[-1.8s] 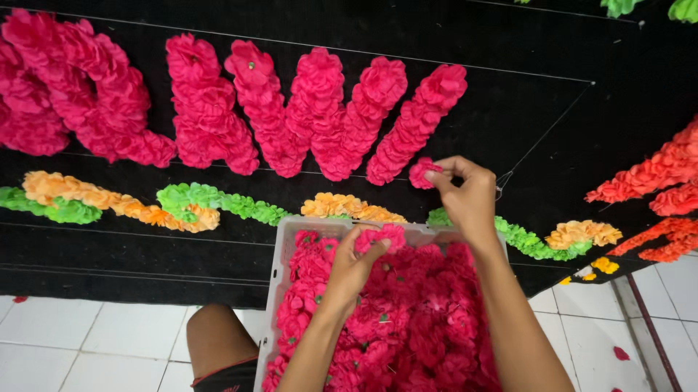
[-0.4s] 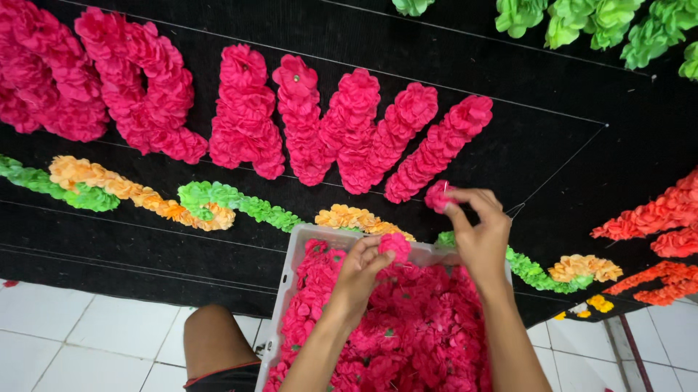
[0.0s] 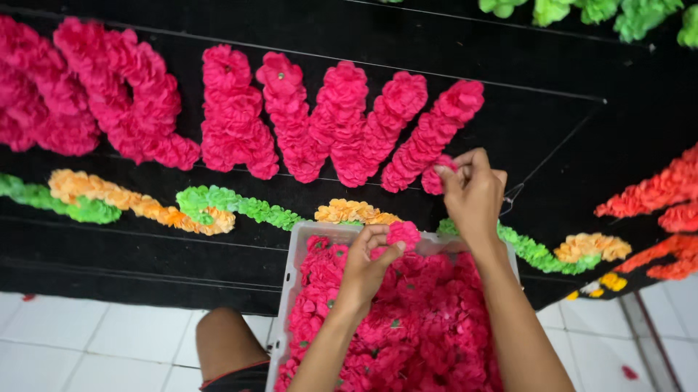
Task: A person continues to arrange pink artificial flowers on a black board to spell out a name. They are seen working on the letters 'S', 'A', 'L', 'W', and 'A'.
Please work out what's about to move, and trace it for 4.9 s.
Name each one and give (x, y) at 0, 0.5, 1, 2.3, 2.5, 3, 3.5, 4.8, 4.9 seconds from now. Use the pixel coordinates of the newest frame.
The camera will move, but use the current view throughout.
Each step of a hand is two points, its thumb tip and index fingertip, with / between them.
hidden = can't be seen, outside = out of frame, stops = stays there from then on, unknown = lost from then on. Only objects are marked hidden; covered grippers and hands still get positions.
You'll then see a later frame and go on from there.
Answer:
pink artificial flower: (404, 235) (446, 205) (446, 168) (449, 150) (449, 150) hidden hidden hidden hidden
pink artificial flower: hidden hidden (391, 237) (401, 227) (417, 219) (460, 169) (455, 141) hidden hidden
pink artificial flower: hidden hidden hidden hidden (392, 219) (402, 212) (414, 190) (463, 123) (460, 126)
left hand: (401, 242)/(392, 230) (382, 237)/(378, 230) (392, 238)/(384, 219) (392, 233)/(394, 223) (397, 235)/(384, 232) (395, 219)/(398, 212) (401, 196)/(398, 186) (402, 298)/(404, 287) (408, 278)/(406, 269)
right hand: (439, 166)/(453, 170) (448, 200)/(448, 202) (445, 166)/(445, 164) (427, 222)/(421, 206) (412, 231)/(419, 227) (461, 172)/(459, 169) (454, 151)/(462, 144) (459, 126)/(460, 122) (459, 118)/(463, 116)

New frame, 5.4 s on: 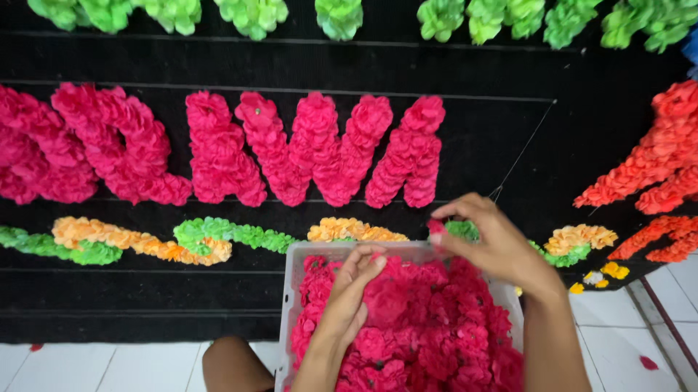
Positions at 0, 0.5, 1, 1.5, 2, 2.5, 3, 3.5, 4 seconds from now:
pink artificial flower: (437, 231) (420, 257) (424, 273) (448, 157) (436, 130) hidden hidden hidden hidden
pink artificial flower: hidden hidden (392, 266) (404, 246) (417, 226) (414, 220) (416, 184) hidden hidden
pink artificial flower: hidden hidden hidden hidden hidden hidden hidden (450, 250) (456, 211)
left hand: (381, 259)/(382, 253) (400, 275)/(401, 258) (402, 263)/(404, 252) (397, 225)/(420, 165) (412, 228)/(417, 167) (384, 279)/(359, 243) (374, 278)/(371, 268) (417, 324)/(407, 286) (401, 325)/(403, 303)
right hand: (436, 233)/(429, 226) (412, 259)/(410, 255) (420, 274)/(414, 263) (441, 159)/(444, 152) (431, 133)/(439, 131) (417, 221)/(419, 217) (414, 184)/(420, 182) (444, 250)/(439, 249) (457, 208)/(456, 204)

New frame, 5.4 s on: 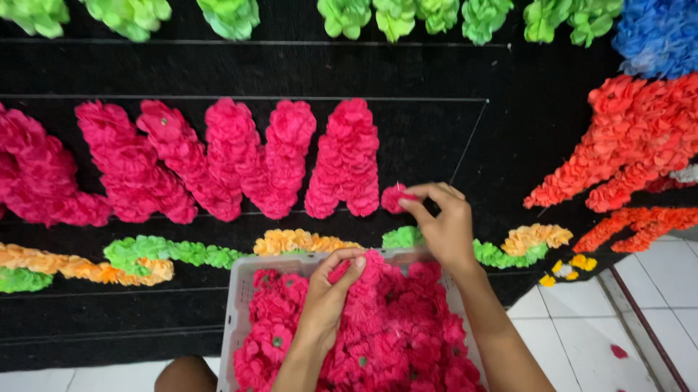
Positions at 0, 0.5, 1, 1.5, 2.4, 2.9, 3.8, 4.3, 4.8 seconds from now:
pink artificial flower: (369, 265) (378, 252) (401, 231) (356, 293) (387, 264) (386, 244) (402, 182) stops
pink artificial flower: hidden hidden hidden hidden (351, 267) (350, 263) (374, 239) (410, 203) (410, 199)
left hand: (363, 261)/(364, 257) (367, 248)/(361, 249) (349, 252)/(349, 251) (336, 239)/(344, 242) (363, 271)/(364, 262) (372, 266)/(368, 261) (371, 246)/(366, 248) (373, 241)/(361, 226) (362, 242)/(353, 234)
right hand: (403, 201)/(404, 196) (399, 207)/(412, 213) (406, 235)/(401, 226) (358, 303)/(360, 289) (392, 262)/(385, 256) (396, 251)/(391, 245) (404, 181)/(408, 177) (407, 208)/(416, 207) (411, 202)/(413, 196)

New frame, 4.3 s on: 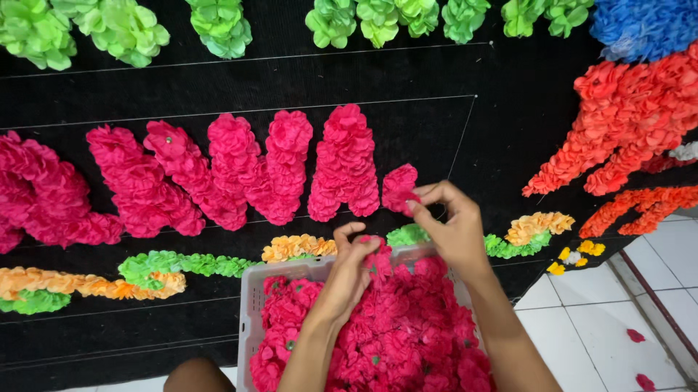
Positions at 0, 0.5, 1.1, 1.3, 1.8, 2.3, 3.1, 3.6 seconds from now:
pink artificial flower: (409, 200) (409, 197) (404, 174) (401, 170) (402, 171) (402, 171) hidden hidden
pink artificial flower: hidden (366, 243) (370, 238) (379, 240) (401, 233) (425, 217) (402, 156) hidden
pink artificial flower: hidden (373, 262) (371, 259) (373, 263) (377, 229) (386, 208) (394, 213) (412, 165)
left hand: (377, 241)/(364, 227) (366, 243)/(357, 235) (362, 241)/(367, 226) (368, 241)/(376, 224) (382, 231)/(381, 214) (394, 219)/(395, 182) (388, 223)/(389, 179) (402, 223)/(409, 180)
right hand: (407, 206)/(416, 205) (410, 200)/(411, 194) (403, 174)/(403, 170) (400, 183)/(408, 181) (408, 230)/(407, 223) (418, 219)/(424, 209) (402, 159)/(419, 153) (412, 165)/(417, 161)

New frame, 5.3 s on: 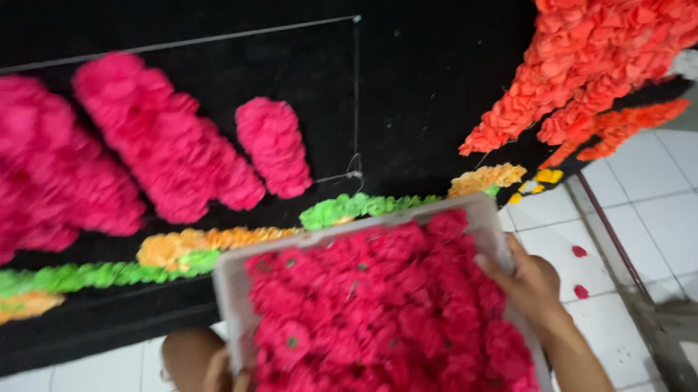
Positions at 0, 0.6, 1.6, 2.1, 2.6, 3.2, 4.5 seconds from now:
pink artificial flower: hidden hidden (427, 298) (371, 264) (326, 249) (290, 155) (264, 111)
pink artificial flower: hidden hidden (365, 319) (340, 275) (282, 249) (241, 203) (260, 180)
pink artificial flower: hidden hidden hidden hidden (285, 315) (258, 264) (277, 230)
right hand: (477, 255)/(484, 241) (424, 283)/(409, 259) (428, 302)/(425, 296) (376, 266)/(370, 254) (329, 247)/(321, 242) (276, 158)/(270, 145) (269, 111)/(271, 101)

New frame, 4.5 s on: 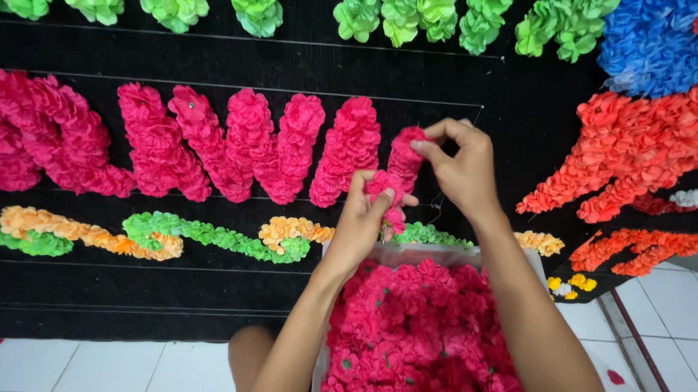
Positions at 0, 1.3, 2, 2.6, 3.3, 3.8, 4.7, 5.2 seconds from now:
pink artificial flower: (383, 187) (416, 130) (416, 127) (416, 117) stops
pink artificial flower: (394, 219) hidden hidden (414, 236) (434, 215) (437, 206) (438, 199) (438, 199)
pink artificial flower: hidden hidden hidden hidden hidden hidden (418, 253) (440, 261)
left hand: (391, 193)/(385, 179) (400, 202)/(411, 150) (402, 203)/(416, 148) (408, 259)/(398, 193) (436, 352)/(439, 309) (413, 341)/(425, 327) (416, 262)/(415, 237) (424, 274)/(425, 272)
right hand: (414, 143)/(419, 137) (419, 125)/(421, 122) (419, 127)/(423, 117) (414, 243)/(415, 243) (441, 213)/(438, 209) (442, 204)/(439, 202) (435, 255)/(429, 242) (444, 261)/(439, 257)

